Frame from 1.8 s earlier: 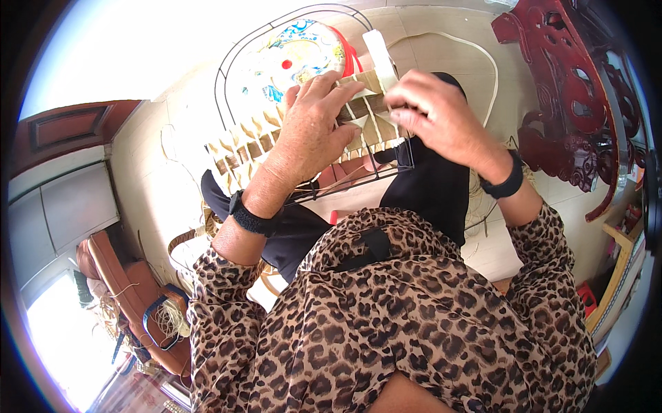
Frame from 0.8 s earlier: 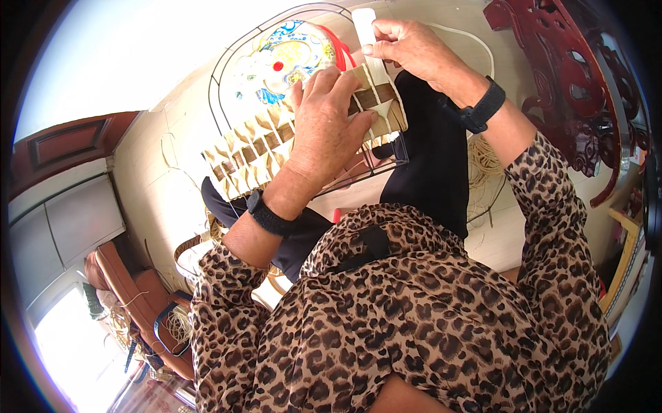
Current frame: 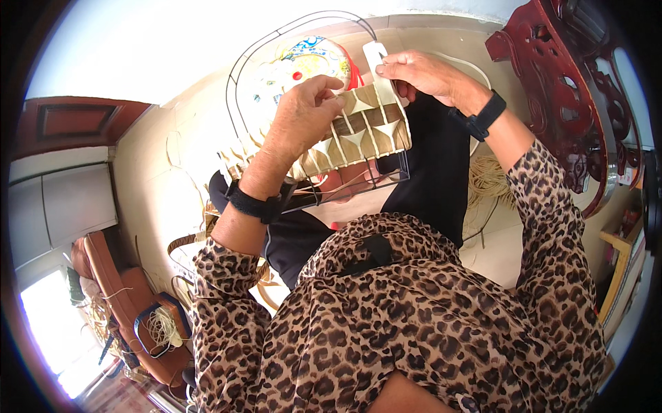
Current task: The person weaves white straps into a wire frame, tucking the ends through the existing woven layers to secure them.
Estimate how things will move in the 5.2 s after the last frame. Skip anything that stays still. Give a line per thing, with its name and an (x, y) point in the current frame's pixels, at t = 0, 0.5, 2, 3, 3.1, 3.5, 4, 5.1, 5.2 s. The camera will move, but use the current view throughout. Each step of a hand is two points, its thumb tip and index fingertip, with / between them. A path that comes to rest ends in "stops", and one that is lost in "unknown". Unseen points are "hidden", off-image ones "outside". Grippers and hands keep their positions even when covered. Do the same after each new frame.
black wire basket frame with woven band: (326, 128) (352, 140) (374, 147) (369, 146) (370, 145) (371, 139) stops
long white weaving strap: (378, 64) (358, 69) (374, 81) (368, 86) (366, 85) (353, 80) (356, 73) (350, 76) (350, 77)
left hand: (349, 91)/(347, 81) (335, 105)/(340, 98) (386, 89)/(394, 87) (375, 88)/(386, 83) (375, 87)/(387, 82) (372, 78)/(378, 69) (371, 87)/(373, 88) (367, 83)/(365, 97) (367, 86)/(366, 97)
right hand: (382, 61)/(388, 77) (373, 59)/(396, 73) (404, 98)/(406, 85) (399, 94)/(392, 84) (399, 94)/(392, 84) (368, 80)/(366, 66) (363, 61)/(369, 64) (358, 97)/(360, 76) (360, 101)/(365, 80)

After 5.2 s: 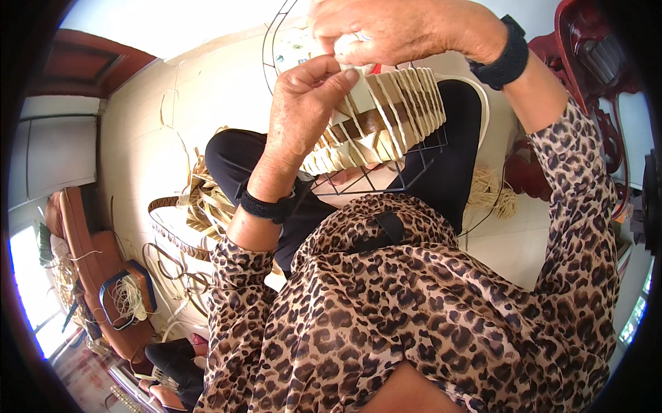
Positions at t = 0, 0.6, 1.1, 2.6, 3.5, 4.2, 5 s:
black wire basket frame with woven band: (362, 122) (364, 123) (363, 124) (353, 109) (352, 103) (380, 97) (384, 89)
long white weaving strap: (349, 52) (376, 51) (399, 43) (400, 78) (405, 79) (388, 92) (382, 104)
left hand: (367, 65)/(364, 78) (386, 69)/(383, 90) (400, 54)/(388, 55) (370, 25)/(369, 30) (377, 43)/(375, 46) (374, 82)/(365, 88) (375, 68)/(375, 90)
right hand: (355, 74)/(365, 58) (395, 51)/(400, 59) (416, 13)/(428, 6) (417, 79)/(419, 93) (419, 82)/(420, 98) (400, 84)/(402, 97) (425, 138)/(422, 128)

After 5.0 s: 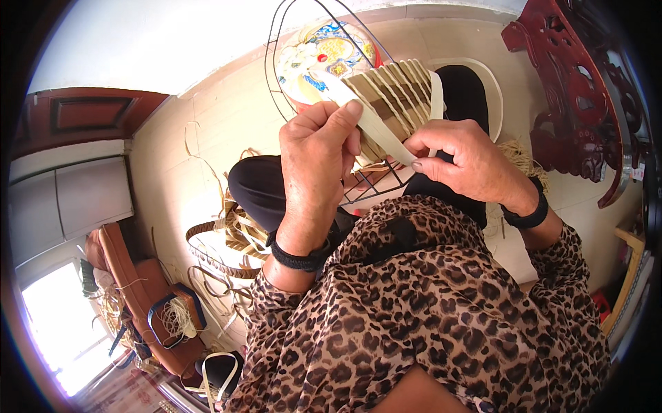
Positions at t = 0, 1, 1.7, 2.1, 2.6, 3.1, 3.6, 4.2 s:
black wire basket frame with woven band: (372, 112) (364, 137) (380, 110) (388, 110) (366, 123) (362, 113) (362, 120) (356, 132)
long white weaving strap: (374, 126) (334, 115) (353, 102) (367, 109) (322, 123) (341, 87) (296, 100) (266, 105)
left hand: (359, 93)/(365, 114) (315, 87)/(335, 96) (351, 103)/(343, 100) (372, 122)/(367, 105) (384, 151)/(346, 128) (379, 146)/(347, 128) (366, 135)/(333, 128) (350, 150)/(321, 146)
right hand: (423, 151)/(419, 142) (357, 105)/(353, 93) (349, 113)/(333, 116) (371, 131)/(382, 136) (336, 129)/(350, 117) (354, 107)/(363, 97) (340, 112)/(349, 110) (328, 140)/(335, 130)

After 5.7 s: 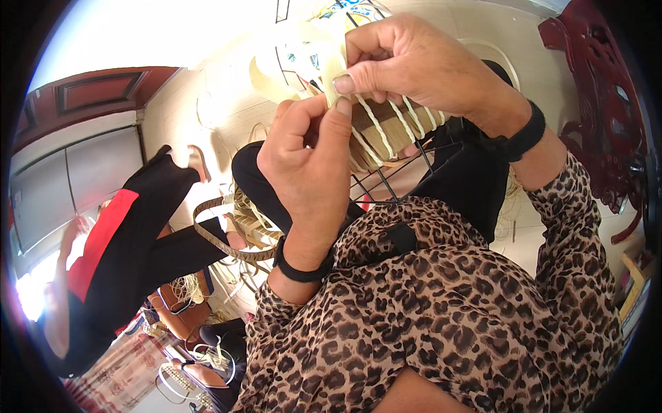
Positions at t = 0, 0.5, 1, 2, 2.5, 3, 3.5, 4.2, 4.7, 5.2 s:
black wire basket frame with woven band: (370, 119) (365, 118) (366, 123) (368, 122) (367, 115) (372, 118) (379, 118) (381, 102) (369, 90) (357, 105)
long white weaving strap: (331, 72) (324, 68) (295, 84) (277, 80) (273, 73) (284, 70) (274, 63) (276, 55) (273, 46) (293, 59)
left hand: (353, 97)/(340, 99) (360, 129)/(333, 101) (364, 139)/(342, 113) (353, 133)/(336, 115) (347, 126)/(335, 110) (375, 147)/(369, 128) (361, 126)/(358, 129) (356, 122)/(357, 118) (351, 107)/(351, 104) (349, 111)/(355, 94)
right hand: (339, 89)/(355, 90) (344, 81)/(366, 71) (349, 108)/(356, 100) (340, 93)/(364, 84) (333, 100)/(350, 95) (349, 82)/(364, 83) (372, 101)/(371, 84) (393, 127)/(394, 111) (379, 104)/(379, 96) (380, 104)/(385, 98)

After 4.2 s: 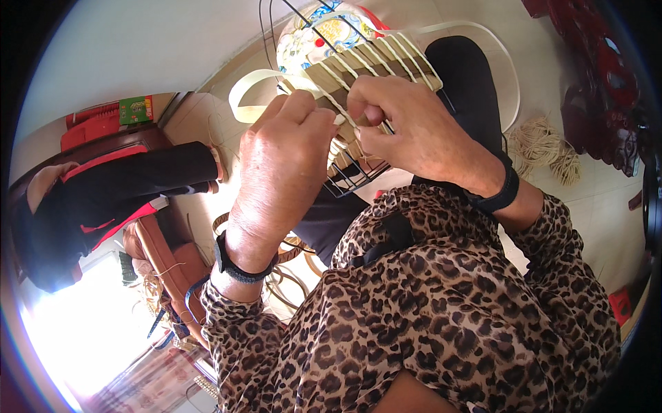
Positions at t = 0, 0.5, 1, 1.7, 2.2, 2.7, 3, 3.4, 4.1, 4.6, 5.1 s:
black wire basket frame with woven band: (354, 101) (344, 92) (338, 108) (332, 114) (337, 104) (343, 102) (344, 100) (344, 103) (343, 95) (343, 99) (346, 103)
long white weaving strap: (254, 78) (253, 70) (276, 78) (304, 84) (368, 109) (401, 124) (415, 118) (423, 114) (389, 118) (399, 116) (413, 118)
left hand: (334, 123)/(333, 119) (331, 110)/(329, 108) (332, 115)/(333, 99) (354, 105)/(289, 94) (359, 92)/(303, 75) (364, 91)/(326, 87) (364, 85)/(325, 84) (366, 76)/(327, 74) (313, 54)/(316, 60) (330, 50)/(325, 49) (352, 64)/(339, 46)
right hand: (371, 122)/(369, 107) (355, 103)/(354, 96) (359, 103)/(363, 98) (363, 99)/(364, 98) (397, 110)/(394, 107) (453, 146)/(443, 142) (470, 143)/(460, 141) (476, 135)/(468, 127) (394, 96)/(405, 122) (417, 116)/(431, 132) (391, 93)/(407, 111)

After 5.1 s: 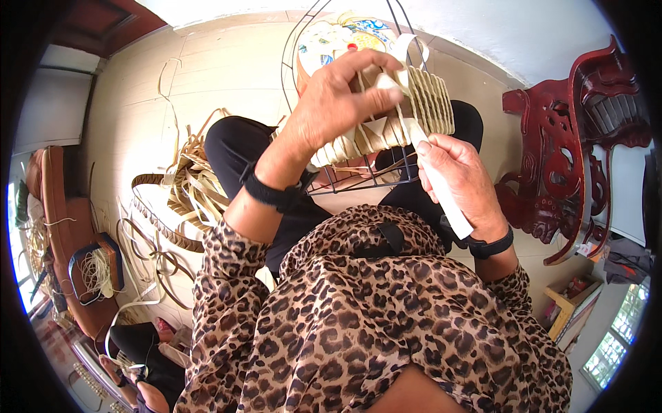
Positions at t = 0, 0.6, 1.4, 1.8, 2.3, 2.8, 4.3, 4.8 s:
black wire basket frame with woven band: (372, 119) (391, 107) (378, 105) (370, 111) (374, 111) (370, 106) stops
long white weaving strap: (430, 167) (413, 172) (397, 157) (423, 165) (418, 175) (419, 174) (410, 163) (432, 162)
left hand: (410, 89)/(402, 64) (385, 94)/(374, 76) (368, 79)/(367, 45) (387, 86)/(390, 55) (385, 75)/(392, 61) (381, 39)/(379, 52) (336, 67)/(330, 63) (413, 164)/(423, 150)
right hand: (425, 136)/(425, 157) (407, 137)/(401, 161) (408, 149)/(392, 152) (427, 141)/(415, 160) (417, 132)/(415, 151) (417, 131)/(416, 147) (432, 149)/(425, 132) (428, 161)/(437, 145)

